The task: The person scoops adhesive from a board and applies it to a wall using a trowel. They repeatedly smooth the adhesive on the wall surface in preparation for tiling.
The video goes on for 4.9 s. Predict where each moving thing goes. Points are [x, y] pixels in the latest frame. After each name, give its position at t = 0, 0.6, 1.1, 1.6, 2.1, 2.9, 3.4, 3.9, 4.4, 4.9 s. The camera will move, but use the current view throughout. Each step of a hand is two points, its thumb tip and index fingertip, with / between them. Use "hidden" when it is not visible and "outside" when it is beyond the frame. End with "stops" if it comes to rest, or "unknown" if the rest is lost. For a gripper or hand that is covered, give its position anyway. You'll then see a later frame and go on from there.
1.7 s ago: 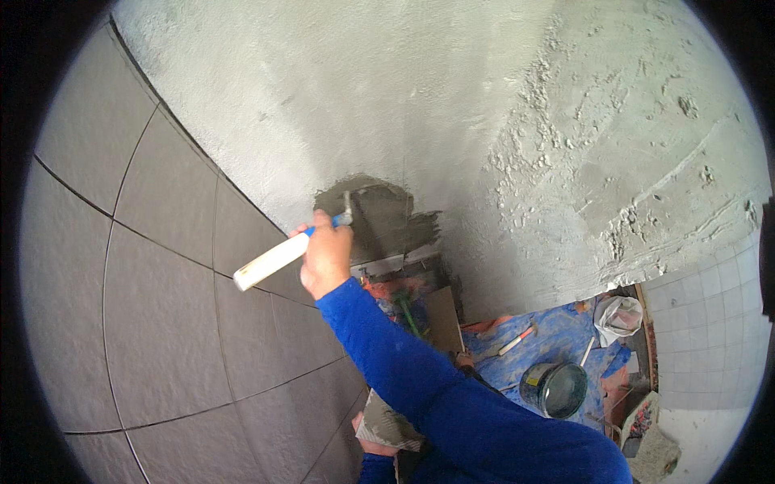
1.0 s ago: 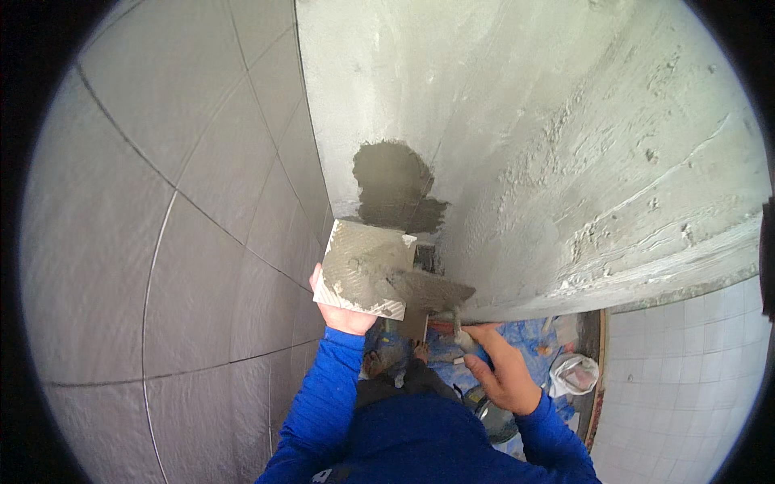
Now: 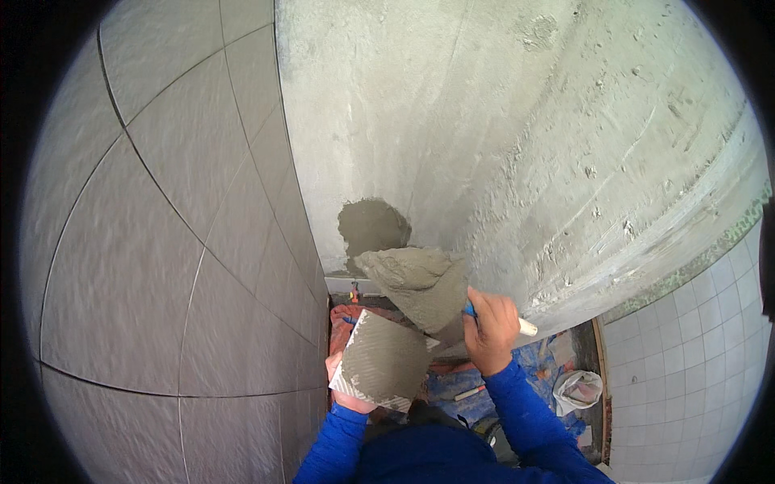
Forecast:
pointed trowel with blue and white handle: [446, 300] [381, 250] [379, 229] [380, 242] [362, 228] [362, 276] [337, 241] [434, 367] outside outside
square tile used as adhesive board: [383, 361] [346, 370] [335, 387] [334, 384] [334, 388] [335, 390] [336, 391] [336, 382] [356, 335] [448, 414]
left hand: [336, 353]/[364, 336] [319, 355]/[342, 348] [309, 377]/[323, 369] [308, 372]/[326, 366] [306, 378]/[327, 371] [319, 382]/[333, 379] [310, 378]/[331, 373] [304, 366]/[328, 359] [357, 335]/[365, 327] [459, 395]/[456, 403]
right hand: [467, 319]/[466, 293] [378, 265]/[387, 258] [379, 235]/[365, 234] [385, 249]/[367, 246] [371, 235]/[344, 239] [350, 277]/[350, 289] [325, 241]/[327, 250] [434, 379]/[441, 373] outside outside

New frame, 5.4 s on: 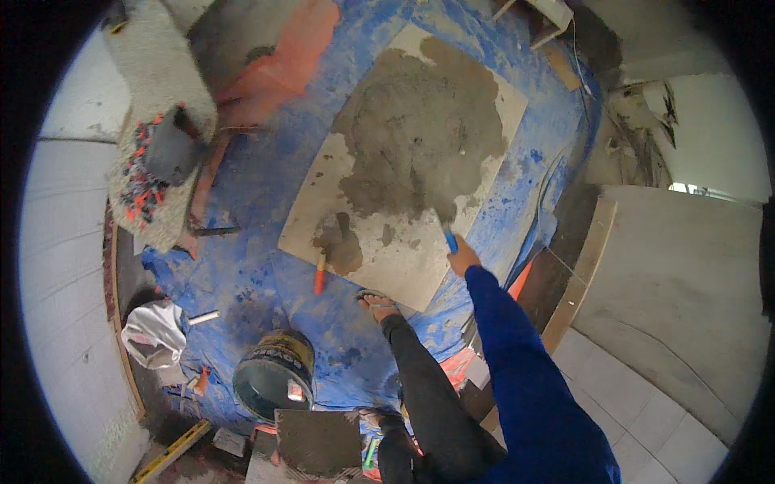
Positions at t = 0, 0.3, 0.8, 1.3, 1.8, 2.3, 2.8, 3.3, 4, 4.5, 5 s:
pointed trowel with blue and white handle: [446, 230] [430, 180] [424, 220] [414, 175] [498, 255] hidden outside outside outside hidden outside
square tile used as adhesive board: hidden hidden hidden hidden [356, 210] outside hidden hidden outside outside outside
right hand: [448, 254]/[455, 234] [424, 206]/[435, 185] [417, 238]/[426, 233] [409, 205]/[413, 205] [540, 344]/[554, 294] unknown

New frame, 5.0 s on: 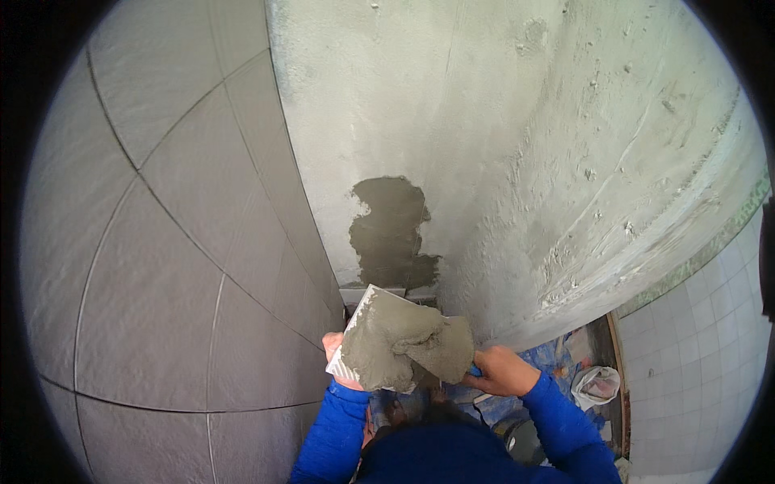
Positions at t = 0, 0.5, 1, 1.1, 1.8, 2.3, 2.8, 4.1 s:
pointed trowel with blue and white handle: [458, 356] [432, 309] [395, 307] [391, 303] [380, 243] [378, 213] [373, 306] [376, 224]
square tile used as adhesive board: [381, 339] [376, 347] [364, 413] [361, 417] [359, 422] [360, 424] [358, 424] [362, 431]
left hand: [336, 332]/[386, 294] [336, 338]/[364, 323] [364, 397]/[368, 401] [376, 407]/[370, 407] [338, 398]/[356, 399] [338, 399]/[355, 400] [335, 414]/[350, 412] [351, 407]/[362, 404]
right hand: [460, 375]/[462, 354] [435, 330]/[443, 314] [386, 313]/[396, 314] [380, 308]/[390, 312] [355, 235]/[368, 245] [346, 200]/[356, 214] [357, 306]/[361, 311] [360, 210]/[360, 221]

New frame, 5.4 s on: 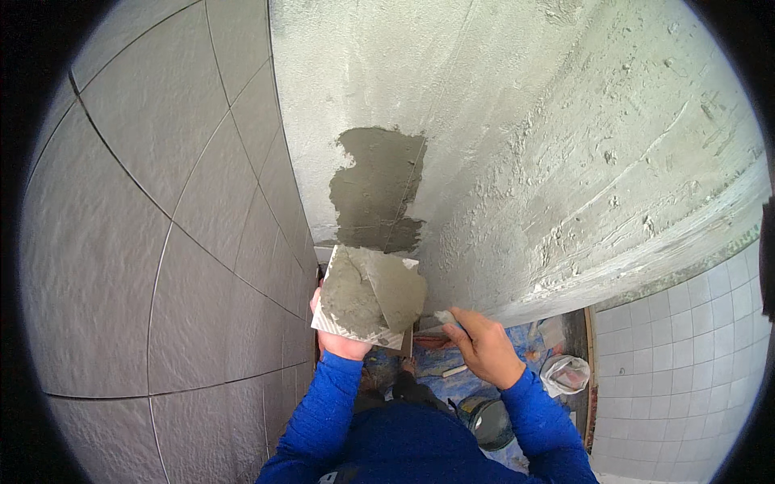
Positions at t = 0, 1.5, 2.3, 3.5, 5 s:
pointed trowel with blue and white handle: [426, 310] [440, 281] [419, 244] [426, 232] [393, 306]
square tile used as adhesive board: [364, 296] [367, 331] [345, 317] [343, 318] [351, 289]
left hand: [318, 289]/[343, 265] [325, 321]/[348, 301] [324, 311]/[340, 297] [319, 312]/[338, 298] [326, 285]/[342, 272]
right hand: [448, 331]/[453, 312] [433, 309]/[442, 294] [407, 258]/[419, 246] [422, 244]/[419, 241] [391, 317]/[397, 308]

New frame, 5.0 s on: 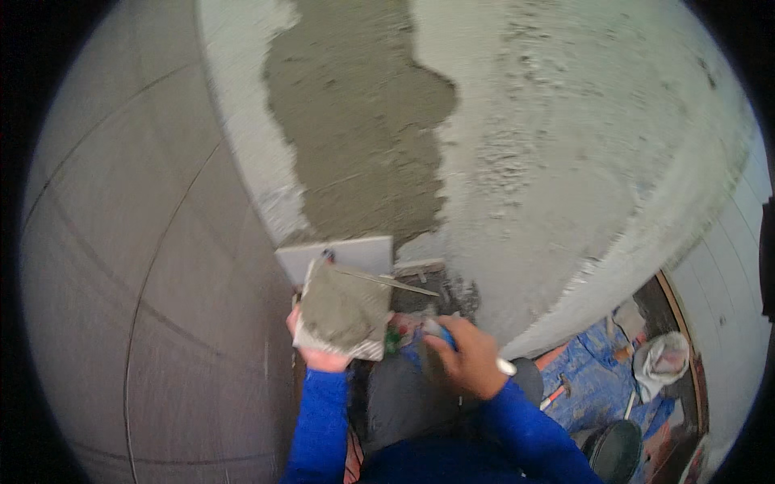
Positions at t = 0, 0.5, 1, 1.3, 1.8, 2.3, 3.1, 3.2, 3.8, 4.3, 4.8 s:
pointed trowel with blue and white handle: [429, 317] [411, 316] [478, 126] [442, 97] [453, 122] [455, 167] [460, 144] [462, 177] [410, 338] [451, 201] [448, 178]
square tile used as adhesive board: [344, 309] [339, 299] [375, 317] [345, 323] [344, 332] [355, 332] [346, 328] [345, 320] [340, 296] [363, 321] [334, 332]
left hand: [297, 306]/[323, 280] [289, 289]/[325, 264] [325, 301]/[363, 282] [299, 316]/[334, 291] [300, 320]/[336, 296] [311, 319]/[349, 293] [302, 321]/[335, 290] [301, 314]/[334, 282] [293, 290]/[330, 266] [299, 314]/[333, 287] [280, 329]/[308, 308]
right hand: [429, 340]/[438, 319] [425, 342]/[428, 317] [460, 167]/[477, 152] [444, 114]/[435, 127] [465, 133]/[444, 146] [453, 186]/[448, 200] [469, 151]/[448, 165] [466, 186]/[450, 198] [427, 363]/[430, 341] [439, 235]/[443, 224] [457, 191]/[438, 193]

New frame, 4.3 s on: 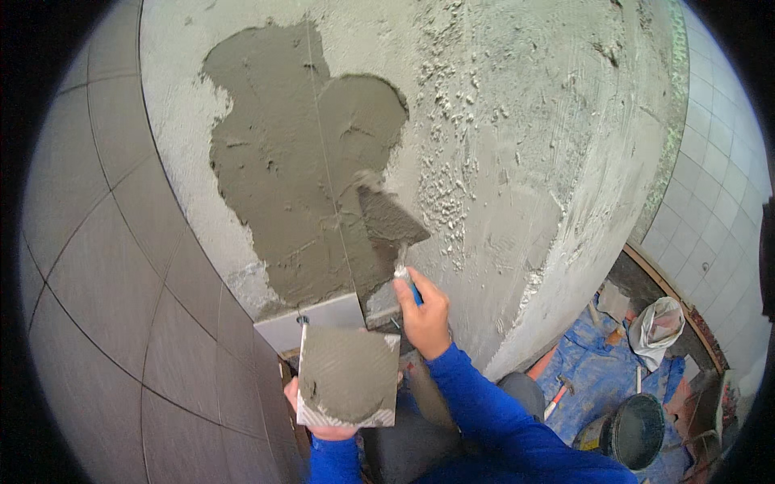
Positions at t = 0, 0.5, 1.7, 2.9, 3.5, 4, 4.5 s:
pointed trowel with blue and white handle: [402, 249] [398, 226] [406, 276] [395, 190] [395, 219] [378, 232] [380, 214]
square tile used as adhesive board: [348, 376] [323, 392] [320, 381] [335, 372] [320, 376] [317, 375] [312, 379]
left hand: [287, 382]/[313, 351] [272, 398]/[295, 375] [271, 388]/[291, 359] [282, 374]/[309, 355] [267, 382]/[291, 352] [264, 379]/[288, 354] [257, 386]/[279, 355]
right hand: [398, 284]/[400, 273] [408, 237]/[392, 242] [408, 283]/[399, 295] [390, 212]/[386, 211] [404, 218]/[385, 229] [386, 234]/[386, 247] [389, 219]/[383, 243]

